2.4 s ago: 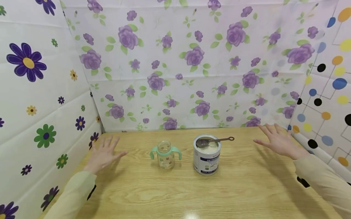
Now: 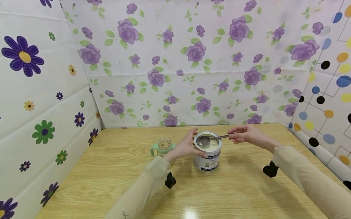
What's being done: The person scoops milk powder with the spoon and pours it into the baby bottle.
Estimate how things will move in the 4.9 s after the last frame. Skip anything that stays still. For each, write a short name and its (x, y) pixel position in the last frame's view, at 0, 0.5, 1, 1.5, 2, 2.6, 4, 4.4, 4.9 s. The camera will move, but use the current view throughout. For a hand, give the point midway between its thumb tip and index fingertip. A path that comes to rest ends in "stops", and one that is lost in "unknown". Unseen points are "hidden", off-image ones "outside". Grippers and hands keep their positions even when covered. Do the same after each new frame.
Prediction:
right hand: (227, 134) (226, 129) (221, 126) (217, 121) (216, 122) (215, 126) (221, 125) stops

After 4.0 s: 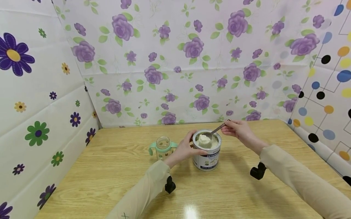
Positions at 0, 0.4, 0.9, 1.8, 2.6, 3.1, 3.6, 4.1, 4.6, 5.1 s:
brown long-handled spoon: (213, 132) (213, 132) (214, 132) (216, 131) (217, 126) (212, 121) (200, 119) (189, 121) (183, 124) (179, 125)
left hand: (201, 140) (199, 139) (200, 140) (200, 140) (191, 132) (178, 123) (164, 125) (159, 134) (160, 143) (161, 143)
right hand: (220, 123) (221, 123) (223, 123) (224, 122) (226, 118) (220, 113) (209, 112) (198, 112) (191, 115) (188, 117)

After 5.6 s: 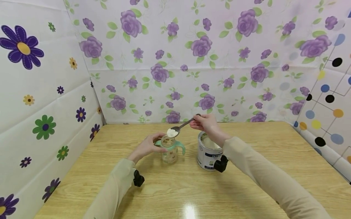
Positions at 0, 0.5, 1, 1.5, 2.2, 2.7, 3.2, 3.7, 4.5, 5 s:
brown long-handled spoon: (183, 125) (181, 126) (179, 127) (178, 128) (176, 131) (175, 133) (176, 135) stops
right hand: (191, 117) (188, 117) (186, 117) (183, 117) (179, 121) (178, 124) (180, 127) (180, 129) stops

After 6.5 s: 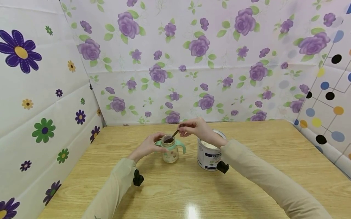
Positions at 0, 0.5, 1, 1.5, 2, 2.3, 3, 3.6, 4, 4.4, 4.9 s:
brown long-handled spoon: (175, 134) (176, 129) (182, 121) (191, 118) (204, 116) (211, 116) (222, 119) (221, 126) (219, 129) (216, 131) (213, 135)
left hand: (167, 142) (167, 142) (166, 142) (166, 140) (174, 132) (179, 129) (198, 135) (202, 138) (203, 138) stops
right hand: (177, 128) (180, 122) (189, 114) (199, 111) (211, 109) (218, 109) (229, 111) (226, 118) (222, 123) (218, 126) (215, 128)

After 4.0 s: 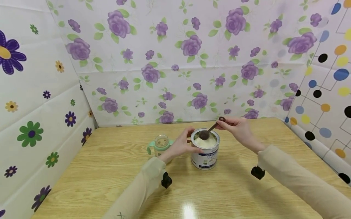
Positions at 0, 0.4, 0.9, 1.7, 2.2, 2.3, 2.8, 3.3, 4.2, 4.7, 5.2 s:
brown long-handled spoon: (212, 128) (209, 130) (206, 135) (212, 131) (212, 131) (212, 131) (212, 130) (212, 130) (212, 129) (214, 127) (214, 126)
right hand: (215, 122) (211, 125) (208, 127) (217, 122) (219, 122) (219, 122) (219, 121) (219, 122) (220, 121) (222, 119) (223, 118)

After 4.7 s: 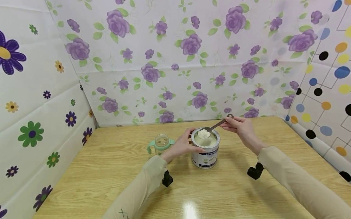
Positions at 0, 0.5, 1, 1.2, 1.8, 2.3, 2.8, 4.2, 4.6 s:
brown long-handled spoon: (214, 127) (214, 125) (213, 120) (210, 118) (198, 114) (186, 117) (179, 120) (169, 127) (168, 132)
left hand: (198, 138) (197, 137) (190, 128) (185, 124) (161, 121) (157, 132) (159, 138) (161, 141) (161, 141)
right hand: (222, 118) (223, 117) (221, 113) (218, 111) (206, 107) (194, 109) (186, 112) (172, 119) (169, 124)

